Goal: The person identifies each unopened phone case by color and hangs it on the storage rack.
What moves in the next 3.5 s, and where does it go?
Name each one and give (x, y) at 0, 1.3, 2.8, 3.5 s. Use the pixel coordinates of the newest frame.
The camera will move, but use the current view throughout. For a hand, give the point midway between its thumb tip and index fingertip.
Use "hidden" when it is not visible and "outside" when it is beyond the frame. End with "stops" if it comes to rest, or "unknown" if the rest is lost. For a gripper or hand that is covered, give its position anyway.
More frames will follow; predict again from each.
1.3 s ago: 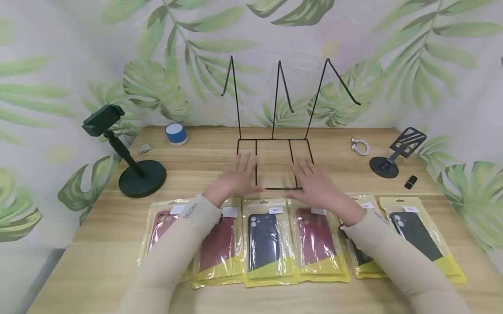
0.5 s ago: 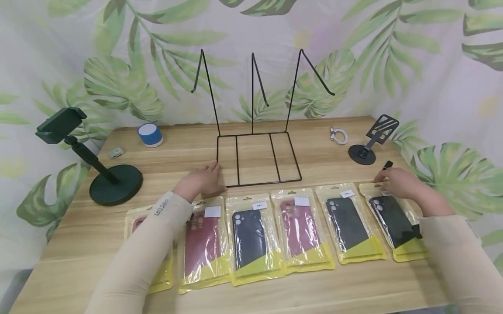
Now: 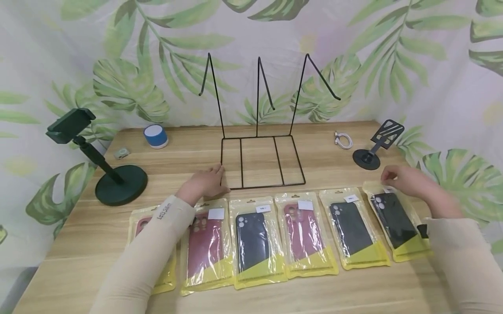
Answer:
black phone case in yellow pouch: (395, 220) (326, 136) (303, 99) (296, 93)
right hand: (371, 182) (333, 100) (307, 67) (305, 59)

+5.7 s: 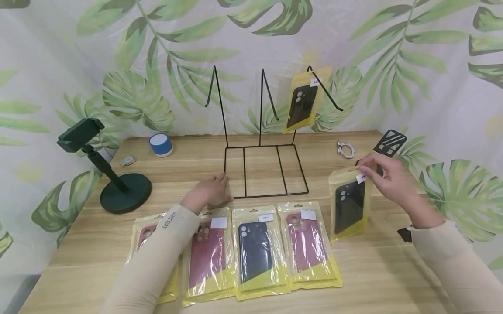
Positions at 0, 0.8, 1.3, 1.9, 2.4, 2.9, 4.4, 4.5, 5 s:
black phone case in yellow pouch: (351, 203) (328, 151) (314, 142) (308, 125) (302, 114) (298, 108) stops
right hand: (348, 168) (345, 117) (335, 108) (324, 94) (317, 84) (312, 78) (306, 160) (300, 178) (298, 204)

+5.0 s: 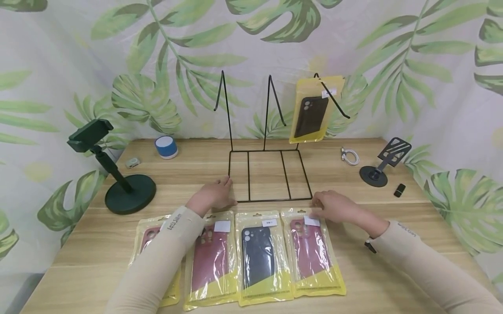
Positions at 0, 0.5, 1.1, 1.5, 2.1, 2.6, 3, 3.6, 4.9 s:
red phone case in yellow pouch: (311, 250) (311, 249) (311, 231) (310, 227) (303, 202) (283, 166) (279, 156) (273, 135) (263, 109)
right hand: (302, 209) (304, 211) (311, 193) (312, 190) (309, 171) (296, 138) (290, 125) (281, 106) (278, 90)

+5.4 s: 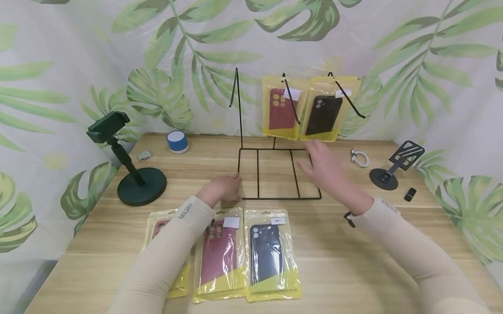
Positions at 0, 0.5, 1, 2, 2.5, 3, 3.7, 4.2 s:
black phone case in yellow pouch: (269, 255) (269, 255) (270, 256) (329, 177) (347, 153) (340, 143) (331, 122) (328, 118)
right hand: (286, 153) (272, 208) (275, 217) (347, 152) (374, 122) (361, 111) (348, 90) (345, 87)

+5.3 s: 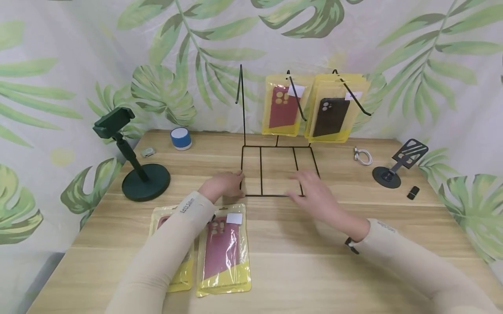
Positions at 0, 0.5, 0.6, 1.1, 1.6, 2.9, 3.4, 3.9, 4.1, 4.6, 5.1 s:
red phone case in yellow pouch: (223, 249) (224, 249) (224, 249) (223, 249) (249, 245) (295, 152) (295, 140) (287, 124) (287, 119) (286, 112) (286, 113)
right hand: (277, 183) (233, 205) (231, 206) (239, 210) (259, 201) (317, 122) (310, 109) (304, 97) (302, 92) (300, 86) (309, 101)

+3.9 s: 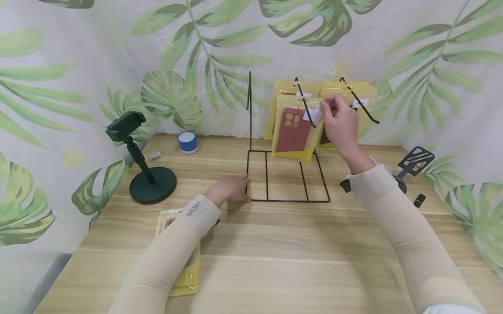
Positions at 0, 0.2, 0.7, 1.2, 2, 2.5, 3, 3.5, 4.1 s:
red phone case in yellow pouch: (295, 129) (294, 124) (293, 118) stops
red phone case in yellow pouch: (178, 249) (178, 249) (178, 249) (178, 249) (178, 249) (178, 249) (174, 254) (180, 252) (270, 196)
left hand: (241, 188) (242, 188) (242, 188) (240, 188) (190, 192) (168, 207) (155, 215) (163, 208) (237, 157)
right hand: (312, 103) (310, 98) (308, 92) (317, 107) (312, 186) (313, 197) stops

